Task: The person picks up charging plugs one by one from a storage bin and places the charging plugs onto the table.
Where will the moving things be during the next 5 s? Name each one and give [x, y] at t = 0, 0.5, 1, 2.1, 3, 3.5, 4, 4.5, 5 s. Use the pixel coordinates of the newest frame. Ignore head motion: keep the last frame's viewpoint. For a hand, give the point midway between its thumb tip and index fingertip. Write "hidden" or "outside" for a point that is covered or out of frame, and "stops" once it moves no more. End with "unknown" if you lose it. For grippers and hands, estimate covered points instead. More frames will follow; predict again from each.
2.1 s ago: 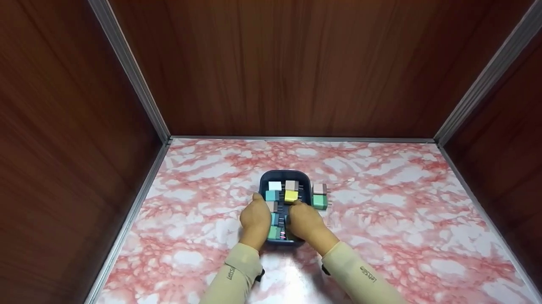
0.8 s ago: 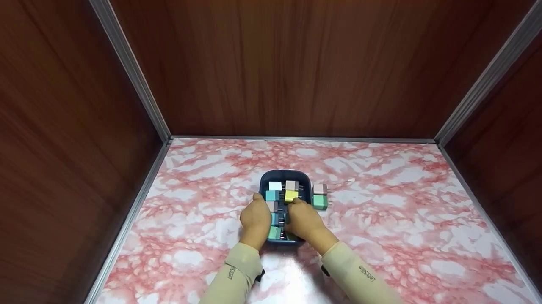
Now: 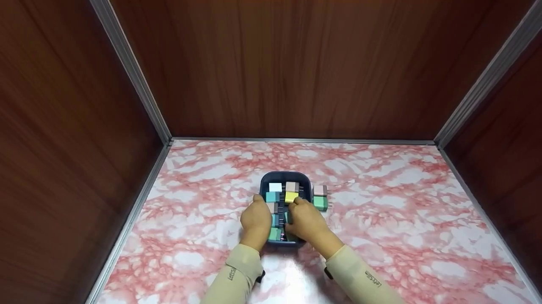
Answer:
teal charging plug: [288, 217] [289, 215] [293, 214] [306, 213] [319, 212] stops
right hand: [294, 217] [294, 214] [297, 213] [309, 211] [321, 210] stops

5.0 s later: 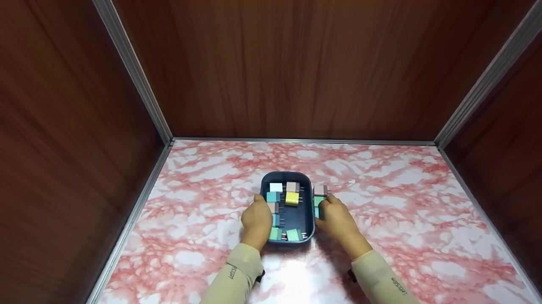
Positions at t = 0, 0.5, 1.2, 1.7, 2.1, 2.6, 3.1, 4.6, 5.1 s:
right hand: [321, 212] [322, 211] [321, 210] [322, 211] [322, 210] [322, 212] [324, 211] [310, 209] [303, 220]

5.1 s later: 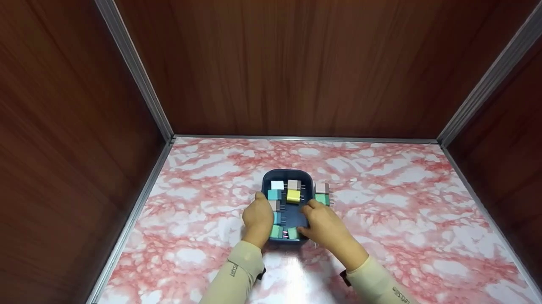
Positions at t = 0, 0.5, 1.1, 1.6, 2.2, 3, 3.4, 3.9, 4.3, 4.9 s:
right hand: [304, 218] [302, 225] stops

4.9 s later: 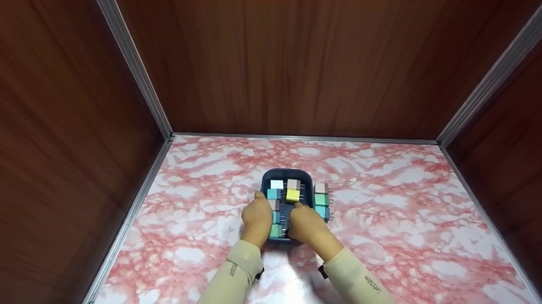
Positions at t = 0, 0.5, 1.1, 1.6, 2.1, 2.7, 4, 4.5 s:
green charging plug: [290, 226] [293, 223] [296, 221] [307, 220] [317, 220] [325, 219] [321, 222] [320, 224]
right hand: [299, 226] [301, 226] [300, 223] [313, 222] [320, 221] [330, 223] [324, 222] [323, 222]

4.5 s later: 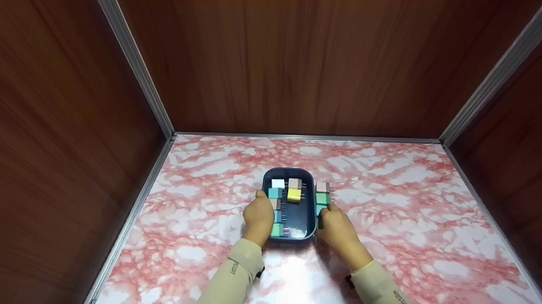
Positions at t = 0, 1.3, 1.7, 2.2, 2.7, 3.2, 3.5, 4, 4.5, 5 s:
right hand: [324, 221] [324, 222] [324, 221] [326, 215] [318, 207] [297, 216] [290, 222] [285, 225] stops

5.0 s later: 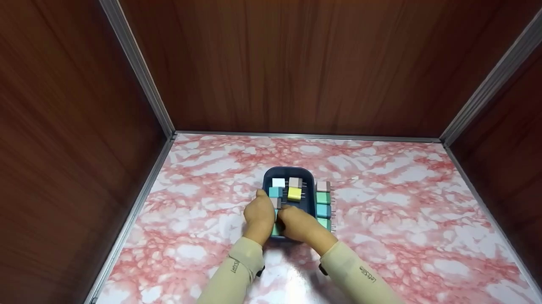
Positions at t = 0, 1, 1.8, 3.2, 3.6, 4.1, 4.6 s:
green charging plug: [276, 229] [283, 228] [289, 226] [296, 215] [300, 207] [308, 202] [315, 199]
right hand: [286, 224] [295, 225] [301, 224] [303, 212] [307, 205] [314, 199] [322, 196]

